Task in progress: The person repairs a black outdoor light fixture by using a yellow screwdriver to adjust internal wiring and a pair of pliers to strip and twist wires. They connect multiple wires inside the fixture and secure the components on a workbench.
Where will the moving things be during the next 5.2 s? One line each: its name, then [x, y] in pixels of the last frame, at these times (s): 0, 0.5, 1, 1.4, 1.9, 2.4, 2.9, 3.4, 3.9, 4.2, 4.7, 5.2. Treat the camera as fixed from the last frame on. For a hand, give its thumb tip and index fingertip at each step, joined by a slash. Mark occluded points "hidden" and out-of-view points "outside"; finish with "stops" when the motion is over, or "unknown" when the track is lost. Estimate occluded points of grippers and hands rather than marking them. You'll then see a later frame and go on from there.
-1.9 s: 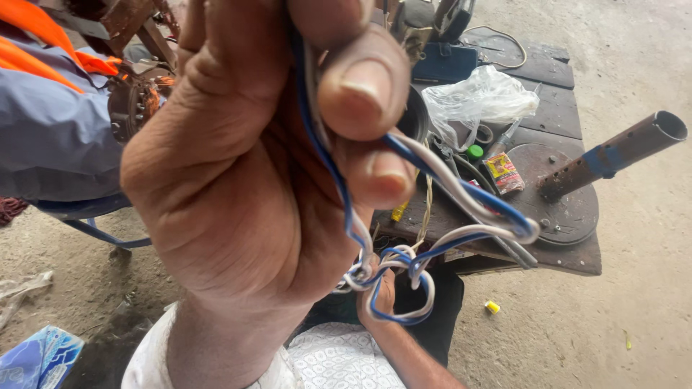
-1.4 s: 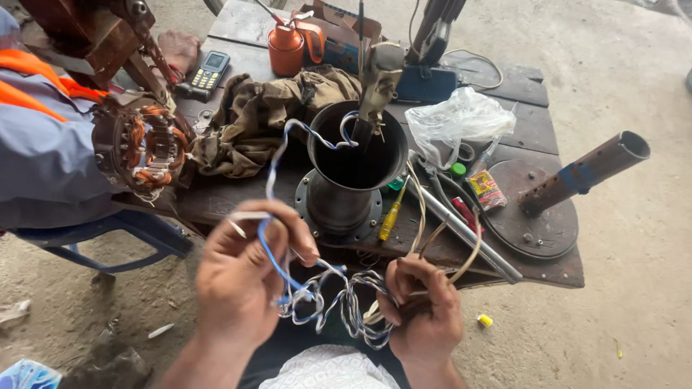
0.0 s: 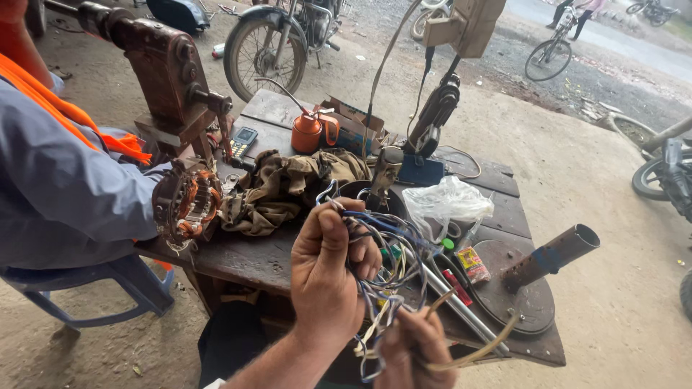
blue and white twisted wire: [384, 265] [363, 248] [389, 256] [365, 244] [386, 222] [402, 233] [417, 243] [429, 238] [401, 226] [402, 217] [422, 210] [444, 210]
cream twisted power cable: [432, 357] [420, 340] [489, 292] [489, 244] [449, 170] [440, 155] [419, 134] [433, 131] [427, 169] [439, 220] [496, 303] [539, 340]
black light fixture with metal stem: [378, 211] [378, 211] [378, 211] [378, 211] [378, 211] [355, 243] [364, 246] [368, 243] [352, 235] [349, 232] [361, 237] [380, 248]
left hand: [328, 219]/[359, 209] [296, 189]/[329, 187] [358, 216]/[382, 203] [337, 191]/[334, 182] [357, 192]/[370, 201] [386, 212]/[398, 213] [411, 233]/[413, 229] [409, 215]/[416, 215] [374, 208]/[389, 205] [379, 194]/[394, 191] [408, 211]/[414, 201] [428, 198]/[444, 194]
right hand: [390, 325]/[398, 312] [366, 365]/[408, 288] [446, 274]/[452, 262] [452, 249]/[449, 226] [403, 177]/[410, 162] [405, 153]/[401, 141] [386, 150]/[384, 140] [403, 153]/[408, 142] [398, 172]/[398, 158] [420, 177]/[418, 141] [581, 255]/[534, 237] [598, 320]/[593, 313]

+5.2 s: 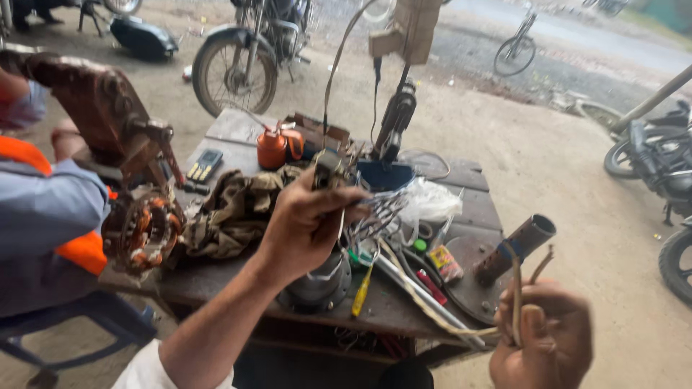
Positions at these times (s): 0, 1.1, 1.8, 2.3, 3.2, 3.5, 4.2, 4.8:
blue and white twisted wire: [374, 216] [333, 250] [328, 249] [328, 252] [333, 264] [325, 263] stops
cream twisted power cable: [481, 333] [439, 340] [439, 358] [440, 353] [427, 361] [421, 359] stops
black light fixture with metal stem: [318, 259] [263, 321] [250, 327] [247, 327] [257, 336] [250, 334] stops
left hand: [360, 206]/[371, 201] [320, 257]/[325, 237] [316, 261]/[319, 239] [317, 267]/[319, 246] [311, 277]/[325, 258] [304, 275]/[315, 256] stops
right hand: [529, 307]/[528, 300] [444, 326]/[453, 286] [436, 321]/[432, 264] [430, 329]/[418, 261] [416, 342]/[403, 251] [410, 342]/[397, 252] [405, 340]/[393, 251] [409, 345]/[391, 258]

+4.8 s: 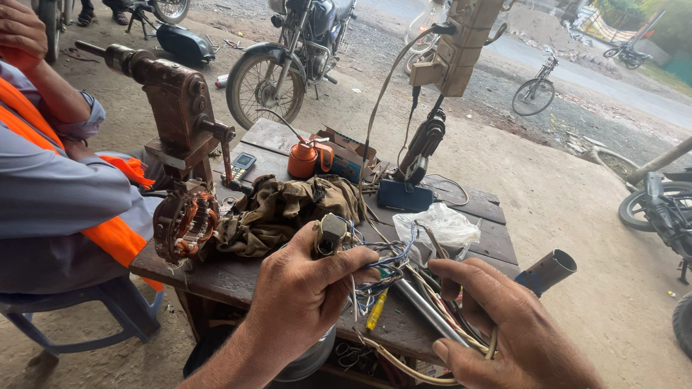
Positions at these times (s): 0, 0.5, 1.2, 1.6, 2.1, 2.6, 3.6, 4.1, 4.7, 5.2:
blue and white twisted wire: [382, 263] [379, 262] [384, 260] [393, 258] [397, 249] [382, 240] [329, 268] [338, 288] [356, 288] [359, 283]
cream twisted power cable: [456, 367] [457, 366] [458, 367] [456, 368] [435, 347] [419, 325] [403, 357] [419, 361] [436, 386] [436, 384]
black light fixture with metal stem: [309, 318] [307, 317] [312, 317] [313, 314] [316, 300] [308, 293] [253, 323] [269, 326] [274, 333] [276, 334]
left hand: [360, 269]/[374, 253] [357, 267]/[371, 252] [361, 264]/[374, 249] [377, 260]/[386, 246] [380, 244]/[390, 233] [366, 235]/[375, 224] [321, 264]/[328, 253] [331, 275]/[339, 271] [341, 280]/[349, 268] [348, 281]/[355, 268]
right hand: [449, 351]/[433, 269] [448, 353]/[433, 270] [449, 354]/[432, 273] [450, 348]/[436, 269] [443, 328]/[446, 262] [425, 309]/[431, 248] [374, 306]/[391, 250] [399, 299]/[415, 250] [406, 306]/[423, 253] [407, 304]/[423, 252]

